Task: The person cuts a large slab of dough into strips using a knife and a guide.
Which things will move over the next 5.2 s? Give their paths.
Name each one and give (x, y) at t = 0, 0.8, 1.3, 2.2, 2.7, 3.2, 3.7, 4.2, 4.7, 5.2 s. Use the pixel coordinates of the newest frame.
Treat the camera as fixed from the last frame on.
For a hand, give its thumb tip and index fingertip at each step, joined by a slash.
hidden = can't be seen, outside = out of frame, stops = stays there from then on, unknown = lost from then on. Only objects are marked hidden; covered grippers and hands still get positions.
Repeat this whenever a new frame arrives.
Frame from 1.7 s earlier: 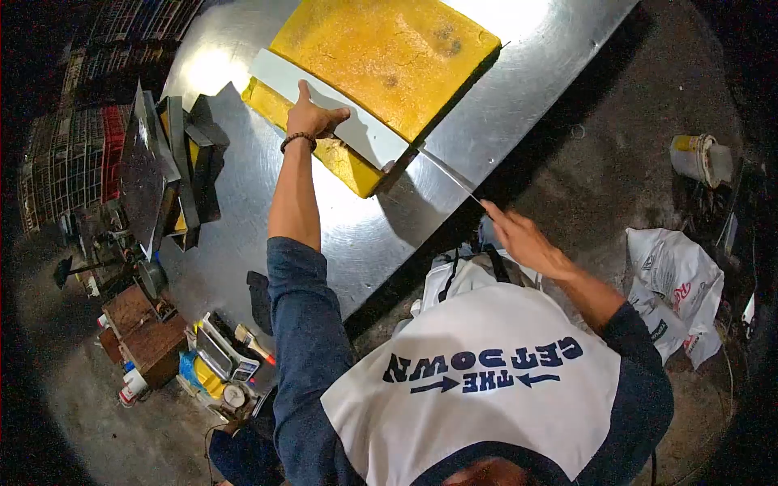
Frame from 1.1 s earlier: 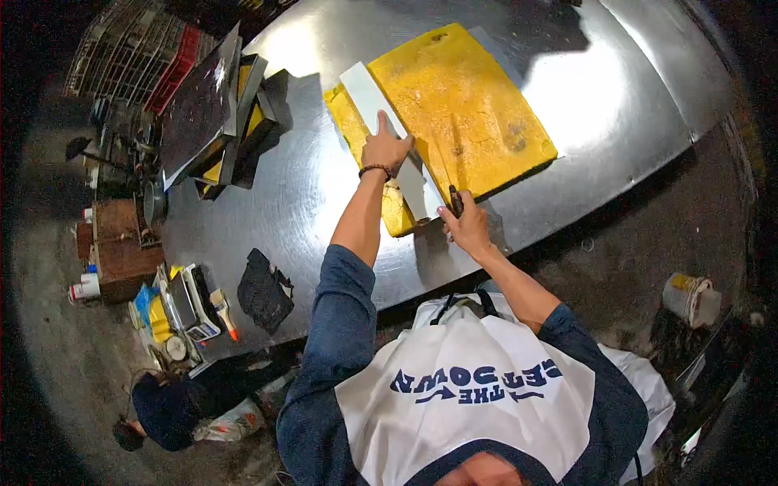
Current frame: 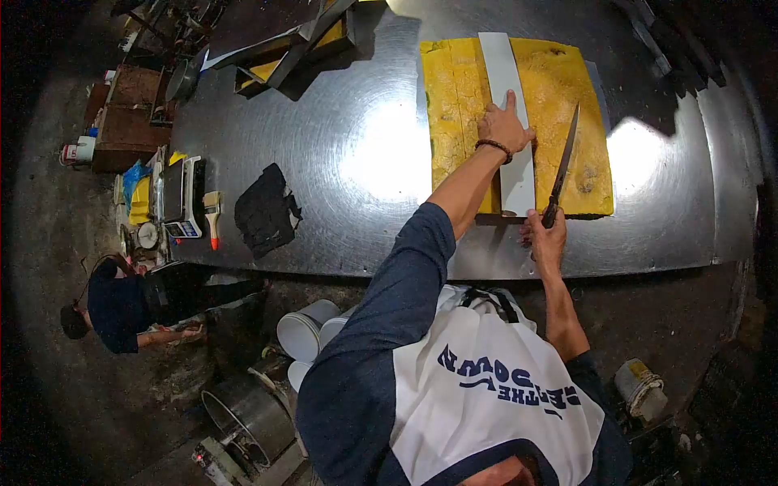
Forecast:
long black-handled knife: (563, 168) (559, 170) (568, 176) (559, 150) (521, 57) (522, 53) (530, 72) (527, 79) (532, 125) (544, 159)
left hand: (532, 134)/(506, 93) (533, 135)/(506, 93) (523, 137)/(508, 92) (520, 151)/(507, 92) (506, 127)/(514, 90) (502, 128)/(512, 90) (507, 129)/(514, 89) (506, 132)/(513, 93) (516, 147)/(512, 88) (522, 149)/(518, 90)
right hand: (532, 209)/(539, 212) (530, 209)/(538, 214) (532, 211)/(542, 216) (549, 188)/(558, 179) (523, 88)/(527, 71) (521, 87)/(525, 73) (533, 94)/(534, 86) (529, 107)/(529, 97) (536, 140)/(535, 126) (545, 189)/(547, 167)

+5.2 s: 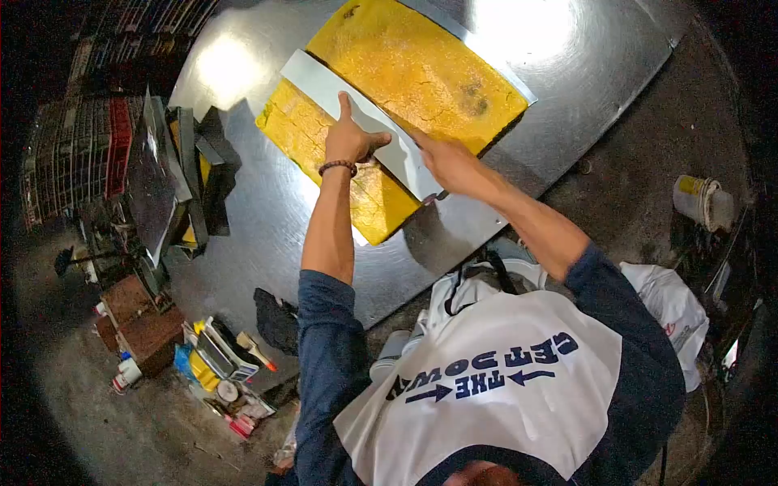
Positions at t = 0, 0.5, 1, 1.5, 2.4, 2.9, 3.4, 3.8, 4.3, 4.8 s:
long black-handled knife: (406, 131) (444, 165) (476, 201) (481, 206) (333, 64) (413, 89) (433, 120) (458, 88) (452, 89) (452, 93)
flat pale grey cutting guide: (362, 120) (371, 123) (372, 127) (374, 129) (363, 121) (358, 118) (359, 119) (381, 92) stops
left hand: (386, 137)/(338, 92) (392, 138)/(339, 97) (384, 136)/(339, 93) (390, 139)/(342, 98) (373, 127)/(337, 93) (383, 119)/(331, 94) (380, 104)/(330, 88) (404, 76)/(350, 62) stops
right hand: (431, 156)/(417, 133) (460, 187)/(445, 163) (492, 228)/(484, 204) (492, 230)/(487, 209) (353, 87)/(348, 72) (429, 142)/(443, 125) (447, 184)/(459, 170) (469, 151)/(482, 145) stops

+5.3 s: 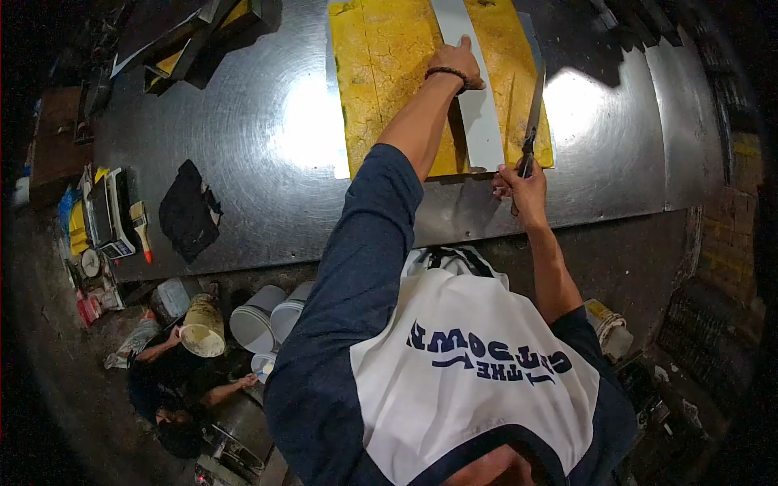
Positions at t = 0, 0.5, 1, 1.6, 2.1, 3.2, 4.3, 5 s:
long black-handled knife: (532, 123) (525, 119) (495, 20) (479, 0) (480, 7) (485, 23) (502, 98) (515, 155)
left hand: (484, 86)/(463, 40) (477, 92)/(462, 37) (462, 74)/(467, 36) (461, 73)/(460, 48) (461, 72)/(462, 47) (462, 72)/(470, 38) (472, 97)/(470, 36) (478, 99)/(469, 39)
right hand: (503, 165)/(514, 167) (500, 167)/(511, 168) (496, 50)/(498, 37) (479, 29)/(481, 15) (481, 33)/(479, 24) (489, 41)/(487, 30) (502, 111)/(500, 95) (515, 174)/(517, 149)

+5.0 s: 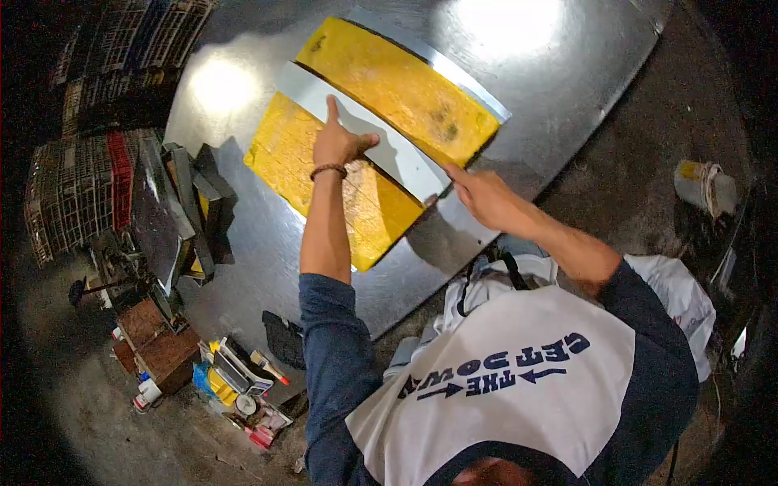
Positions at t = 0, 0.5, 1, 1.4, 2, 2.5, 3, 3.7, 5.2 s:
long black-handled knife: (440, 164) (461, 183) (481, 206) (478, 199) (441, 133) (454, 111) (451, 89) stops
flat pale grey cutting guide: (365, 126) (368, 130) (368, 132) (369, 132) (364, 128) (368, 105) (372, 100) stops
left hand: (379, 140)/(328, 100) (376, 141)/(327, 102) (378, 142)/(329, 102) (377, 138)/(332, 101) (378, 113)/(322, 101) (389, 93)/(337, 83) (393, 85)/(339, 77) stops
right hand: (453, 181)/(439, 155) (482, 213)/(473, 190) (502, 232)/(490, 209) (498, 234)/(491, 210) (463, 191)/(474, 177) (458, 164)/(467, 153) (461, 153)/(472, 145) stops

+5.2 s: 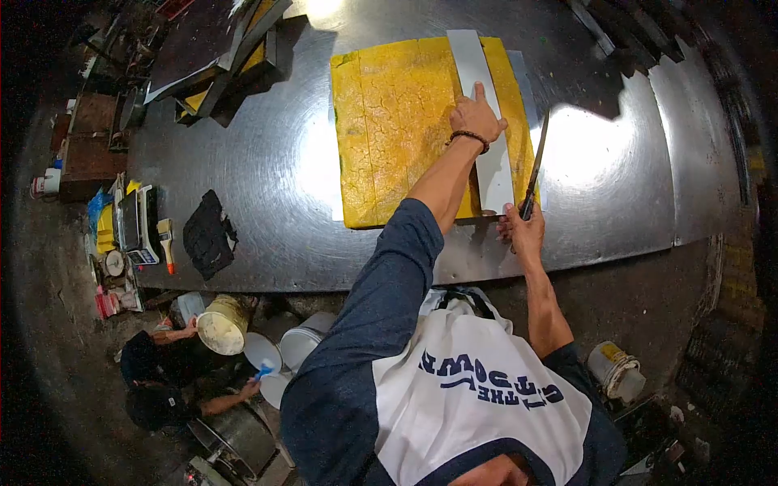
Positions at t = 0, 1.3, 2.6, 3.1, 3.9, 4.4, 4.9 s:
long black-handled knife: (536, 168) (541, 169) (540, 177) (542, 171) (498, 57) (500, 60) (503, 62)
left hand: (505, 124)/(473, 85) (507, 124)/(474, 84) (493, 138)/(478, 84) (494, 140)/(479, 84) (478, 121)/(480, 81) stops
right hand: (508, 203)/(516, 205) (510, 202)/(519, 209) (515, 214)/(520, 214) (518, 208)/(526, 213) (493, 81)/(496, 79) (494, 84)/(497, 83) (502, 88)/(501, 90)

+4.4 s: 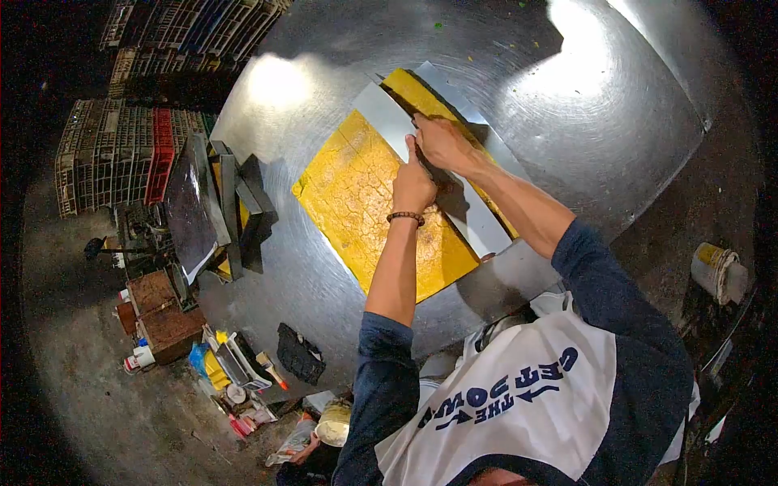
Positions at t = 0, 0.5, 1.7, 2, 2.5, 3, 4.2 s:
long black-handled knife: (404, 103) (405, 107) (430, 134) (445, 151) (495, 213) (514, 239) (568, 301)
left hand: (427, 179)/(405, 135) (427, 174)/(406, 136) (438, 182)/(406, 135) (450, 189)/(406, 138) stops
right hand: (415, 132)/(419, 125) (423, 134)/(426, 133) (448, 159)/(448, 155) (463, 176)/(461, 172) (502, 226)/(499, 218) (524, 264)/(522, 247) (581, 331)/(581, 310)

